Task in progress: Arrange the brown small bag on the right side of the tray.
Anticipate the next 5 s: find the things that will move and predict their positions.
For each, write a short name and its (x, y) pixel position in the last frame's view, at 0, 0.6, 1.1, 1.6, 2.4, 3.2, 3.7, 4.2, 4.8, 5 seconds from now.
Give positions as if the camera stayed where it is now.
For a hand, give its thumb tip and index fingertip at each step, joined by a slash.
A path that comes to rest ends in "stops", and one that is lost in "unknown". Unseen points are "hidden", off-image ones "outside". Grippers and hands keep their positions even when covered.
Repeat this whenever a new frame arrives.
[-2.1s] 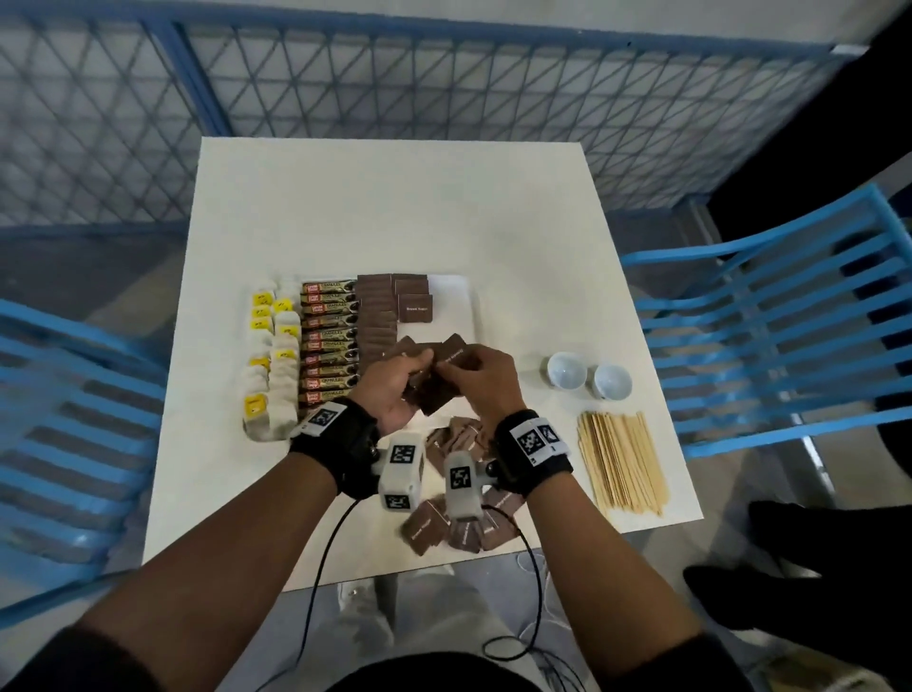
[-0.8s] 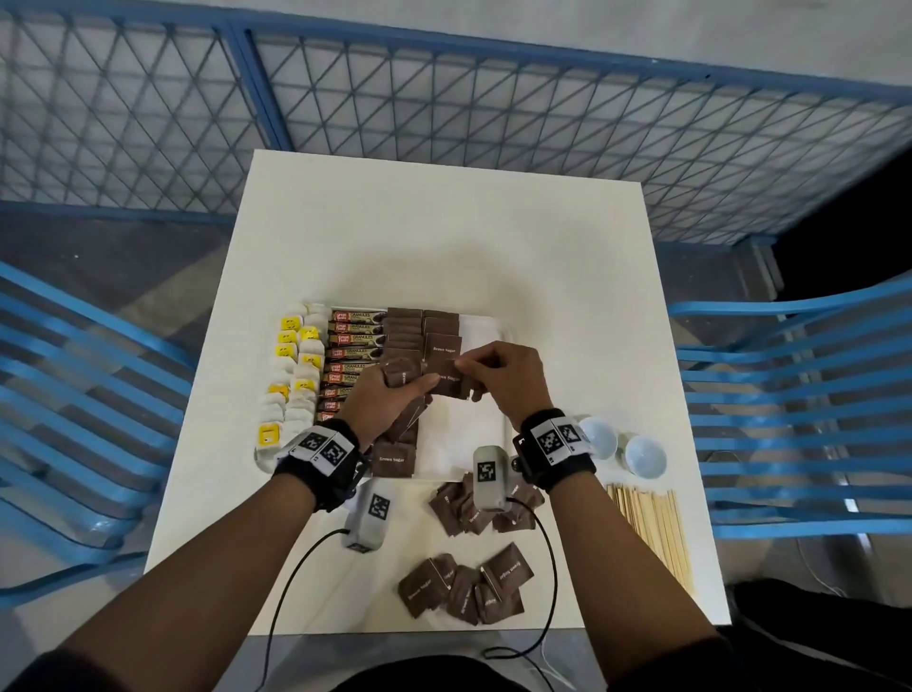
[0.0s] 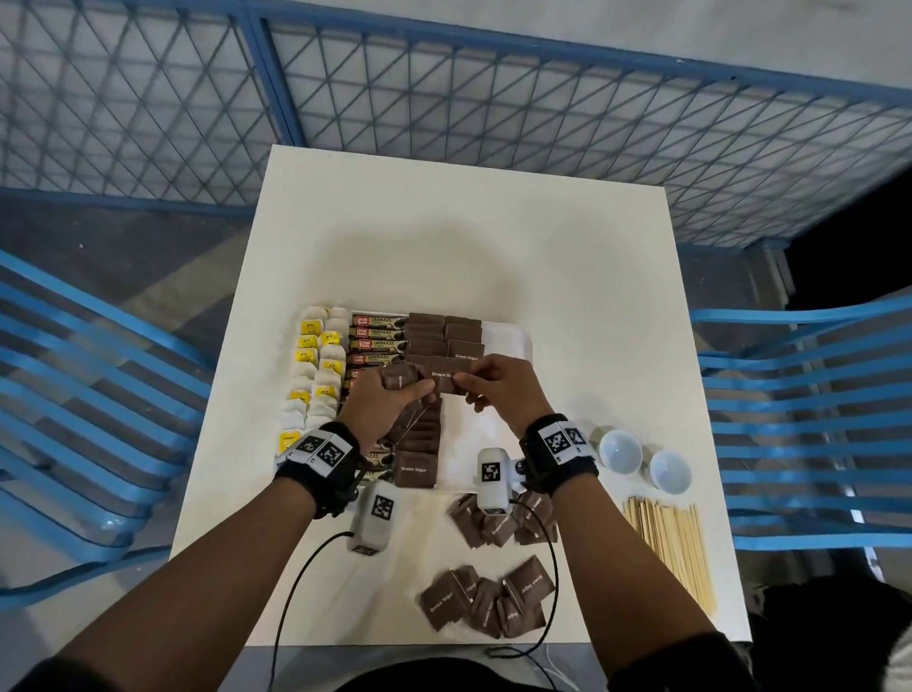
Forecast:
handful of brown sachets: (406, 395) (390, 387) (393, 391) (396, 388) (403, 392) (409, 405) (399, 399) stops
brown sugar sachet: (446, 374) (466, 364) (465, 363) (463, 362) hidden hidden hidden hidden hidden hidden
brown sugar sachet: hidden hidden hidden hidden (418, 383) (441, 381) (466, 372) (464, 370) (460, 369) hidden
left hand: (430, 385)/(433, 383) (414, 370)/(415, 370) (406, 373)/(416, 368) (403, 378)/(416, 366) (412, 358)/(421, 372) (422, 395)/(422, 392) (403, 396)/(413, 384) (397, 394)/(406, 382) (407, 395)/(409, 383) (411, 390)/(410, 378)
right hand: (458, 381)/(468, 380) (476, 368)/(483, 365) (471, 363)/(488, 357) (473, 360)/(489, 354) (428, 382)/(432, 378) (444, 394)/(454, 393) (473, 381)/(481, 383) (466, 376)/(481, 371) (468, 360)/(476, 364) (416, 379)/(423, 381)

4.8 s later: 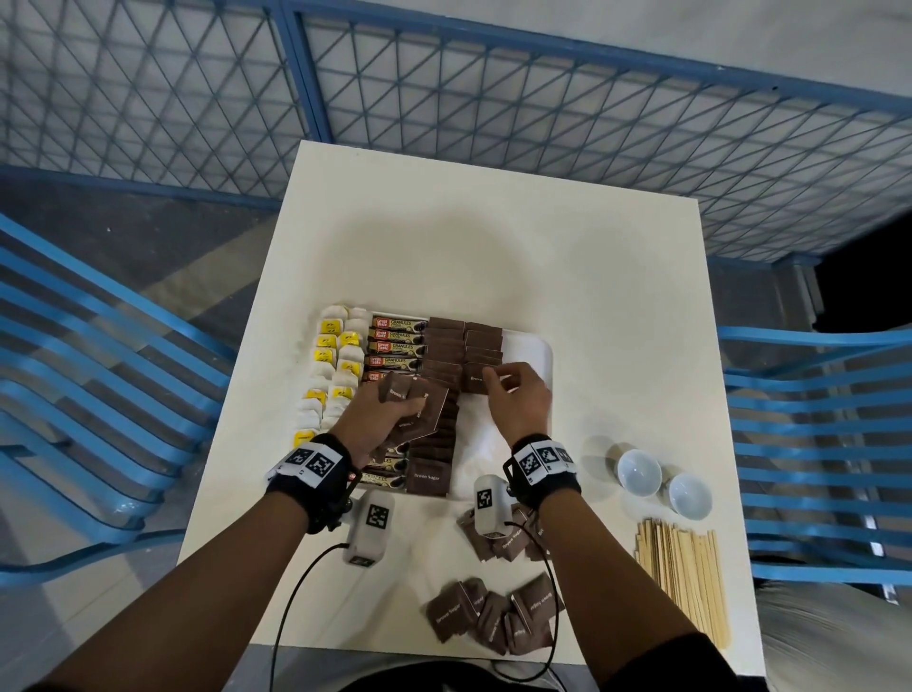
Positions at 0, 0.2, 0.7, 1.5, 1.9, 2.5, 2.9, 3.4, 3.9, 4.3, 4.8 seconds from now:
handful of brown sachets: (415, 404) (412, 403) (403, 400) (405, 401) (405, 408) (403, 405) (406, 405) (409, 419) (399, 429) stops
brown sugar sachet: hidden (434, 398) (438, 376) (438, 384) (486, 384) (480, 387) (478, 387) hidden hidden hidden hidden
left hand: (424, 402)/(427, 390) (428, 398)/(428, 385) (430, 384)/(430, 383) (430, 393)/(428, 384) (411, 401)/(423, 401) (409, 402)/(417, 395) (415, 400)/(421, 394) (418, 381)/(428, 403) (411, 394)/(419, 401) (404, 388)/(412, 397) (424, 410)/(421, 410)
right hand: (487, 369)/(494, 374) (434, 386)/(441, 388) (442, 384)/(447, 379) (443, 393)/(453, 394) (490, 389)/(501, 390) (484, 392)/(501, 386) (491, 378)/(503, 380) (426, 401)/(424, 394) (443, 384)/(440, 380) (430, 402)/(438, 400) (445, 408)/(453, 399)

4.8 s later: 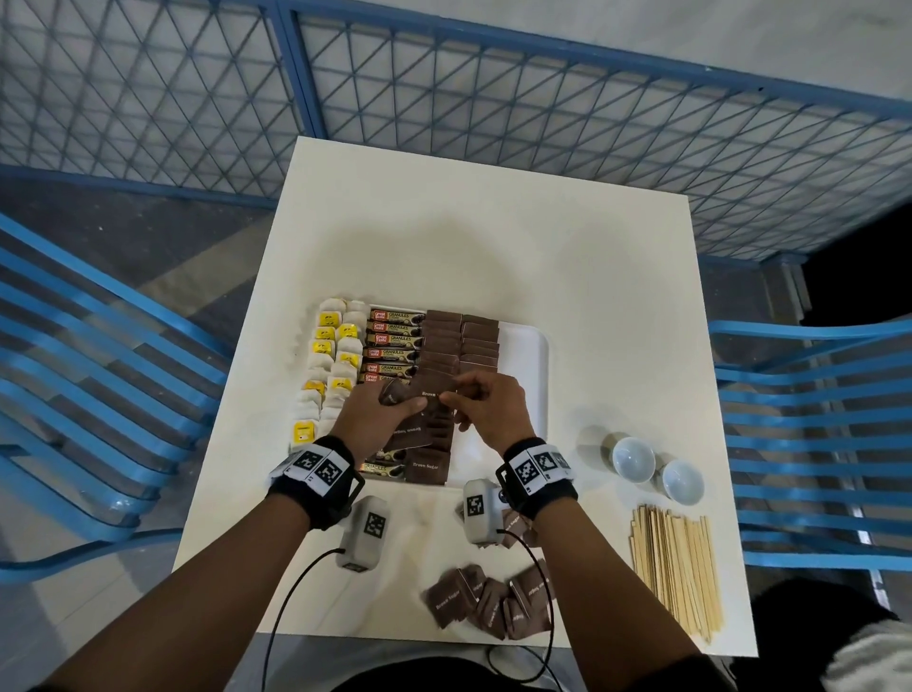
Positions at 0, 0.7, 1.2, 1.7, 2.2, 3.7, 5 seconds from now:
brown sugar sachet: (433, 391) (479, 381) (475, 382) (476, 388) hidden hidden hidden
brown sugar sachet: hidden hidden hidden (410, 393) (436, 382) (481, 398) (475, 402)
left hand: (423, 399)/(420, 400) (400, 398)/(402, 392) (405, 395)/(403, 387) (417, 398)/(412, 388) (396, 407)/(413, 402) (397, 397)/(401, 422) (404, 408)/(403, 407)
right hand: (444, 397)/(451, 388) (484, 391)/(495, 390) (480, 389)/(494, 386) (493, 376)/(503, 375) (450, 381)/(454, 379) (489, 402)/(493, 402) (501, 392)/(508, 391)

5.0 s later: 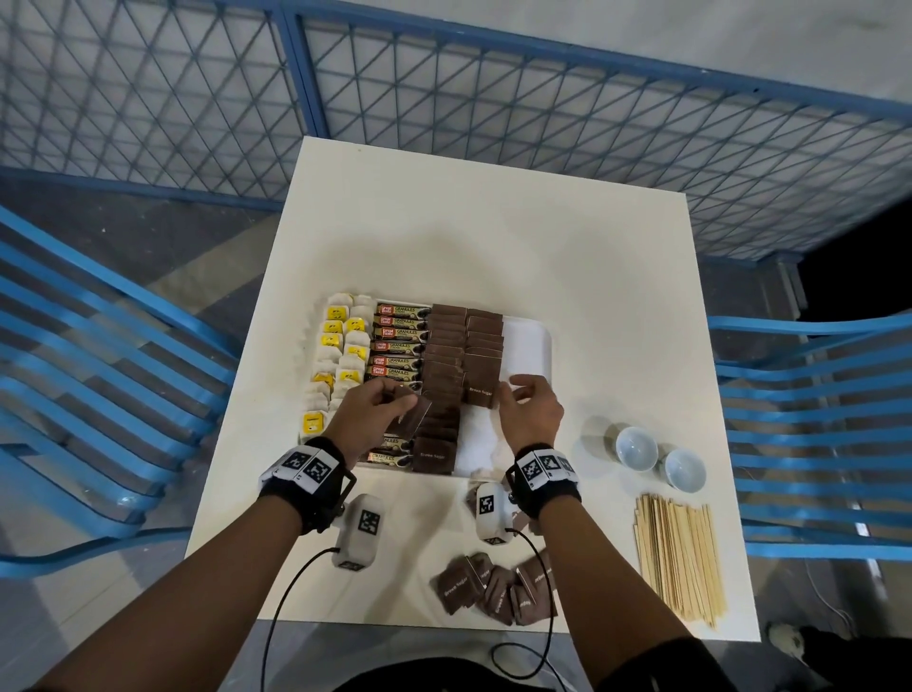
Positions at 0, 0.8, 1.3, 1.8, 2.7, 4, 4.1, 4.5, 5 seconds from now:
brown sugar sachet: (412, 411) (441, 391) (445, 398) (486, 398) (478, 397) hidden hidden hidden hidden
brown sugar sachet: hidden hidden hidden hidden (415, 421) (442, 401) (443, 400) (449, 395) (482, 410)
left hand: (412, 397)/(411, 396) (421, 399)/(420, 398) (428, 403)/(423, 407) (400, 431)/(400, 413) (407, 420)/(411, 396) (423, 395)/(428, 392) (427, 393)/(427, 391) (443, 407)/(434, 404) (428, 408)/(429, 412)
right hand: (506, 382)/(512, 382) (441, 392)/(444, 393) (463, 394)/(463, 396) (494, 401)/(498, 401) (487, 390)/(505, 382) (452, 385)/(451, 388) (457, 383)/(453, 388) (461, 399)/(465, 392) (493, 412)/(499, 409)

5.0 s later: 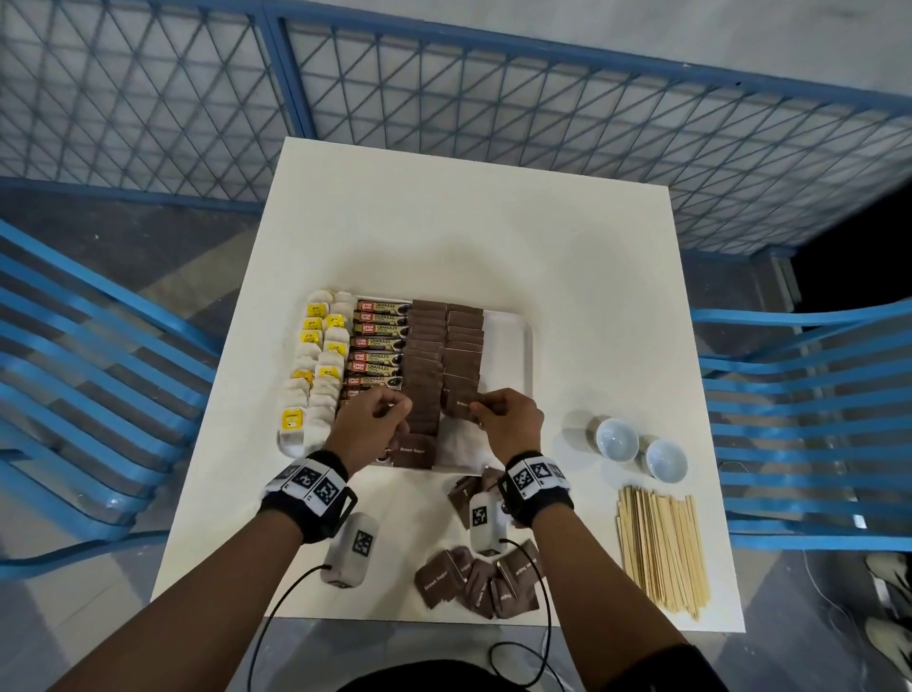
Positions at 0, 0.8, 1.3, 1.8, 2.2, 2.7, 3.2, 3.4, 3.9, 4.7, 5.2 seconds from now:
bunch of brown sachets: (477, 579) (477, 579) (477, 579) (484, 583) (482, 573) (472, 566) (463, 550) (456, 543) (453, 546) (447, 417) (444, 405)
left hand: (405, 402)/(407, 406) (401, 404)/(404, 407) (453, 469)/(450, 465) (449, 600)/(473, 551) (453, 589)/(460, 553) (443, 563)/(450, 532) (439, 515)/(436, 503) (433, 514)/(425, 513) (429, 498)/(421, 495) (454, 403)/(462, 390) (456, 382)/(467, 381)
right hand: (473, 405)/(479, 403) (470, 397)/(483, 390) (507, 441)/(503, 434) (503, 615)/(523, 547) (481, 600)/(512, 559) (493, 592)/(509, 559) (476, 574)/(497, 533) (467, 573)/(482, 538) (473, 569)/(479, 558) (445, 420)/(461, 408) (463, 383)/(473, 371)

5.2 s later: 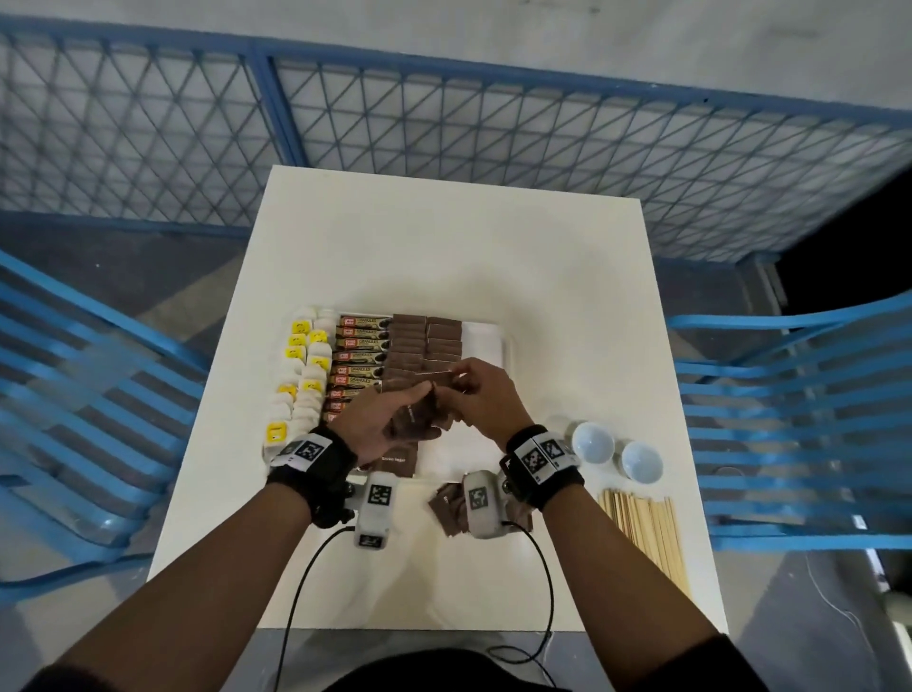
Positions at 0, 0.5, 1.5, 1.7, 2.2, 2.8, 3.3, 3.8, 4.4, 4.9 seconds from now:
bunch of brown sachets: (419, 412) (397, 411) (369, 450) (360, 446) (353, 443) (355, 446) (353, 447) (363, 443) (366, 443) (368, 434)
brown sugar sachet: (440, 380) (436, 405) (442, 420) (439, 417) (440, 413) (446, 418) (438, 416) (438, 418) hidden hidden
left hand: (429, 391)/(441, 390) (421, 414)/(422, 403) (388, 444)/(385, 449) (382, 441)/(379, 445) (376, 435)/(375, 440) (377, 437)/(376, 442) (377, 440)/(377, 444) (372, 453)/(384, 437) (392, 441)/(388, 438) (395, 437)/(394, 424)
right hand: (437, 391)/(447, 379) (434, 393)/(437, 397) (449, 430)/(457, 431) (448, 423)/(459, 416) (450, 419)/(456, 411) (459, 420)/(462, 412) (445, 419)/(457, 417) (443, 419)/(460, 416) (393, 422)/(399, 418) (409, 415)/(416, 409)

